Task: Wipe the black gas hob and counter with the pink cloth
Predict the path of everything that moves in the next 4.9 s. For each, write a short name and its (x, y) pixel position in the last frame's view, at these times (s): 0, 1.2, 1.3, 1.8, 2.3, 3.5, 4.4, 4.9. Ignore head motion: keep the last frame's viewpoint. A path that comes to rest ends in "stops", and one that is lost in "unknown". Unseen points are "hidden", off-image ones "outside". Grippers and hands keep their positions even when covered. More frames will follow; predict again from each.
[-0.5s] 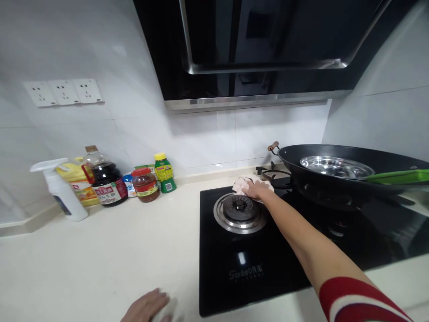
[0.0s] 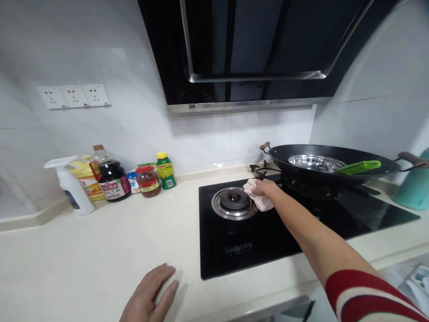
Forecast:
pink cloth: hidden (309, 240) (335, 239) (295, 206) (295, 212) (314, 203) (260, 212) (283, 232)

